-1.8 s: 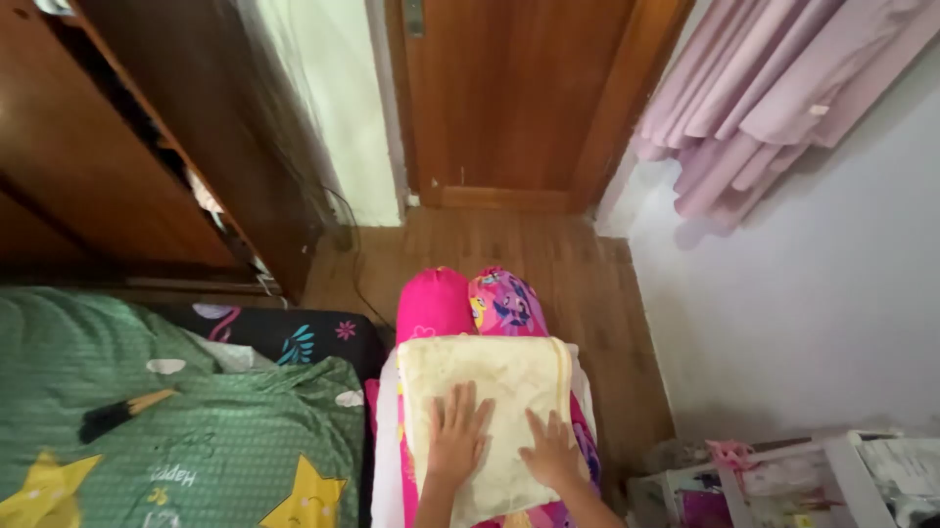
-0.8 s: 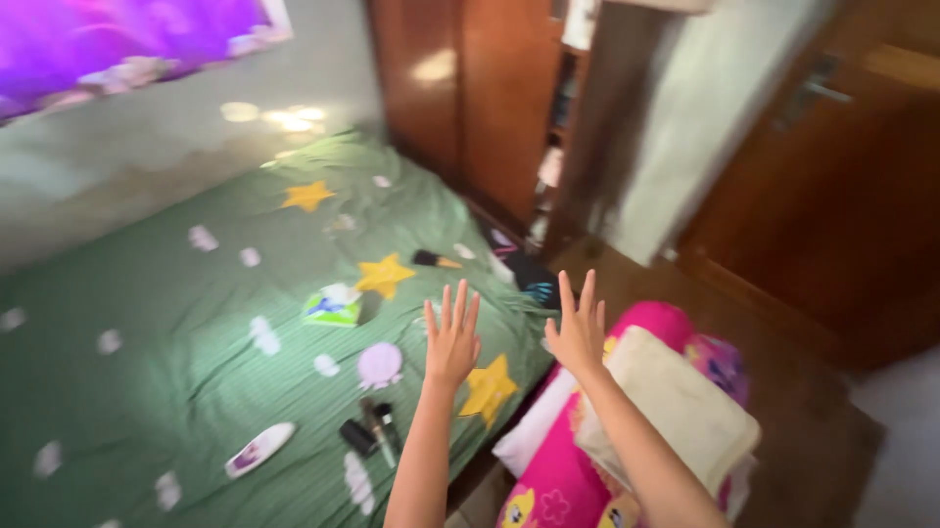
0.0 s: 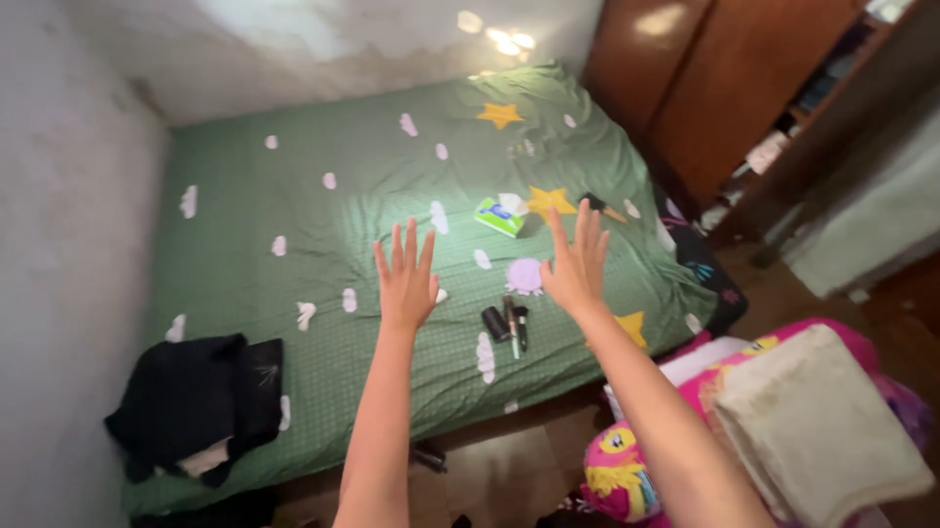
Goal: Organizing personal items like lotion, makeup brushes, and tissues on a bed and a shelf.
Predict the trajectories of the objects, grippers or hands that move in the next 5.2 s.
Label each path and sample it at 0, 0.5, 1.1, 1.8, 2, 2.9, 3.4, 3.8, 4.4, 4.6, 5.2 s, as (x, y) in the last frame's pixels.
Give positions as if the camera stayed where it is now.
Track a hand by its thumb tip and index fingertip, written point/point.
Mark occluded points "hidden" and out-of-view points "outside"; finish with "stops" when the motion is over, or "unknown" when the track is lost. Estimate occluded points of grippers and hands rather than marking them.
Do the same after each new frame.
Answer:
white lotion bottle: (439, 296) (439, 296) (439, 296) (439, 296) (439, 296) (439, 296) (417, 311) (420, 276) (431, 211) (438, 197) (501, 198)
left hand: (437, 279)/(430, 231) (351, 268)/(328, 224) (357, 206)/(331, 168) (367, 220)/(346, 190) (366, 223)/(348, 194) (413, 294)/(407, 273) (424, 318)/(411, 307) (422, 282)/(420, 287) (426, 208)/(428, 223) (440, 189)/(433, 198) (495, 191)/(510, 204)
right hand: (546, 261)/(556, 206) (450, 237)/(440, 184) (422, 200)/(414, 147) (413, 220)/(411, 176) (410, 222)/(411, 180) (429, 292)/(429, 263) (435, 303)/(438, 275) (429, 281)/(432, 281) (434, 223)/(447, 227) (445, 210)/(456, 219) (497, 203)/(509, 210)

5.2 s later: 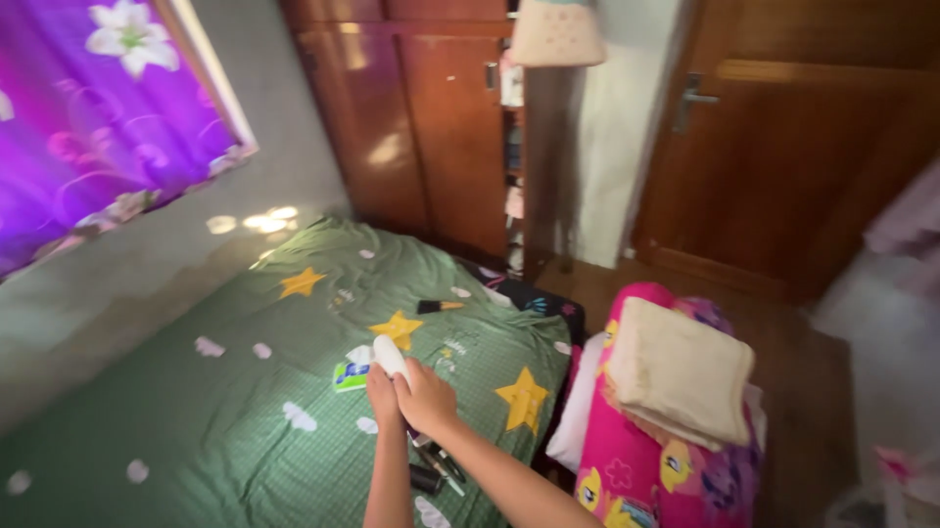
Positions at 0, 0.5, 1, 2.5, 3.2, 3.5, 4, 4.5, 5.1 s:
white lotion bottle: (391, 364) (461, 354) (572, 384) outside outside outside stops
left hand: (376, 360)/(394, 360) (445, 334)/(465, 338) (548, 350)/(562, 360) outside outside outside outside outside outside
right hand: (397, 373)/(407, 370) (458, 355)/(477, 329) (556, 376)/(569, 368) outside outside outside outside outside outside

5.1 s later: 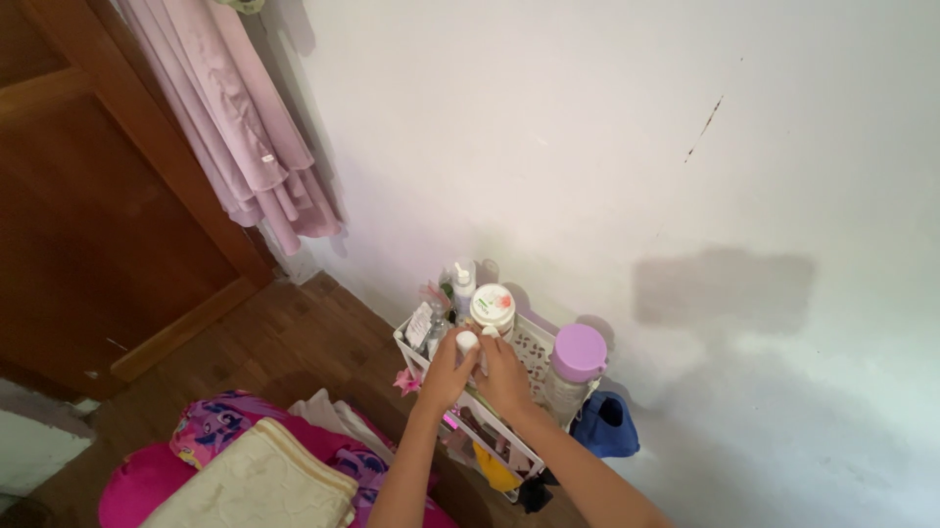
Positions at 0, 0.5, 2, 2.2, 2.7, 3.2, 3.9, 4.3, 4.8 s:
white lotion bottle: (467, 346) (471, 356) (434, 294) stops
left hand: (476, 348)/(467, 330) (479, 357)/(465, 333) outside outside outside outside outside outside unknown
right hand: (475, 367)/(478, 337) (479, 375)/(481, 338) outside outside outside outside outside outside outside

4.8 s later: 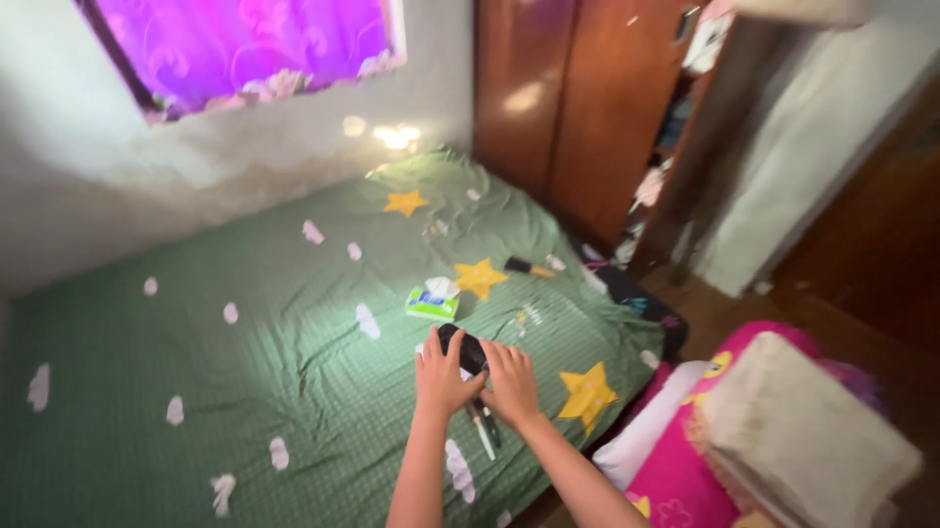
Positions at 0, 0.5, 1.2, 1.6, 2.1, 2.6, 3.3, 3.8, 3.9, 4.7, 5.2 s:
black cylindrical container: (463, 349) (549, 298) (828, 372) outside outside outside outside outside outside outside outside
left hand: (486, 375)/(460, 330) (549, 343)/(552, 274) (830, 416)/(863, 338) outside outside outside outside outside outside outside outside
right hand: (480, 381)/(483, 337) (584, 345)/(597, 316) (803, 420)/(800, 420) outside outside outside outside outside outside outside outside

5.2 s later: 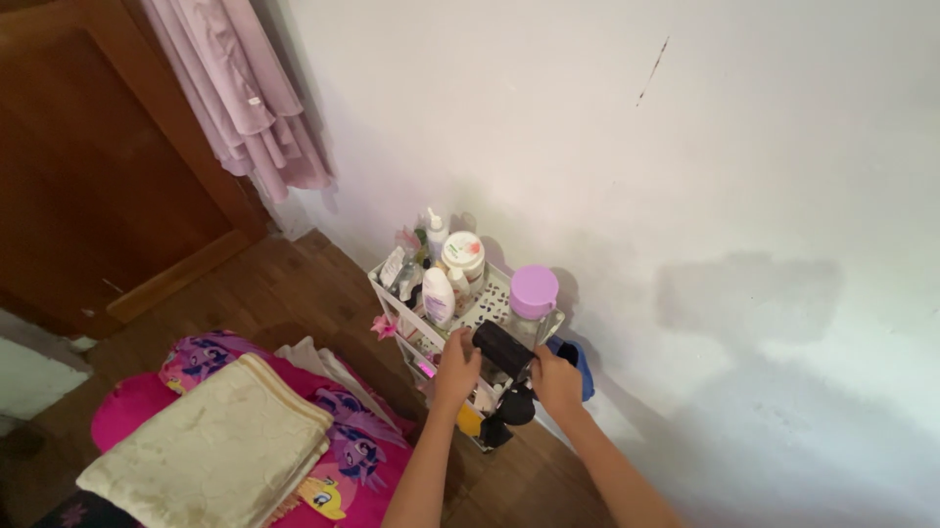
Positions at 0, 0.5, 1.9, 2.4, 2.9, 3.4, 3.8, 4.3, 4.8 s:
black cylindrical container: (502, 348) (504, 358) (426, 308) stops
left hand: (478, 351)/(467, 329) (478, 362)/(469, 334) outside outside outside outside outside outside outside
right hand: (534, 360)/(536, 355) (536, 371)/(542, 363) outside outside outside outside outside outside outside

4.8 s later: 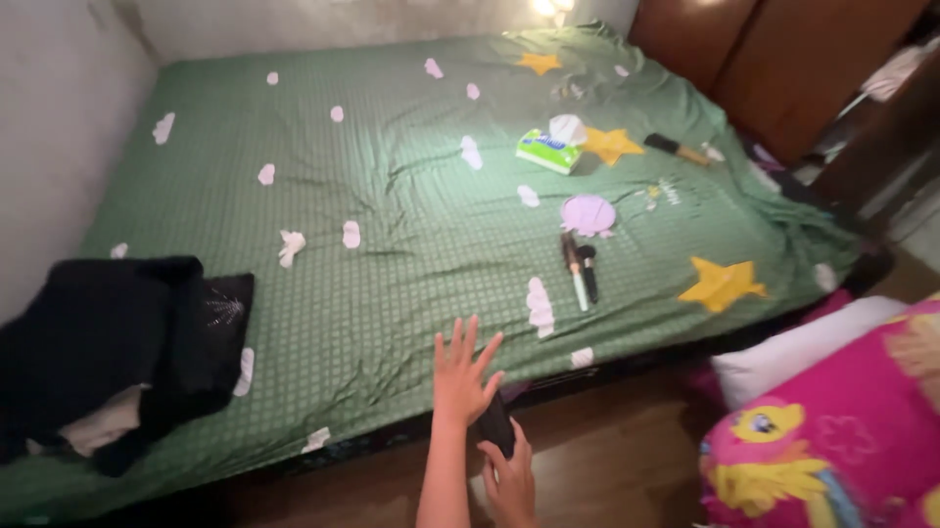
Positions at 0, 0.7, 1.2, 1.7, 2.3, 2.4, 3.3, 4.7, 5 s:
black cylindrical container: (495, 425) (641, 288) outside hidden outside outside hidden hidden hidden
left hand: (500, 373)/(496, 332) (547, 236)/(554, 137) (583, 136)/outside outside outside outside unknown
right hand: (489, 459)/(483, 443) (616, 385)/(599, 341) (825, 161)/outside unknown

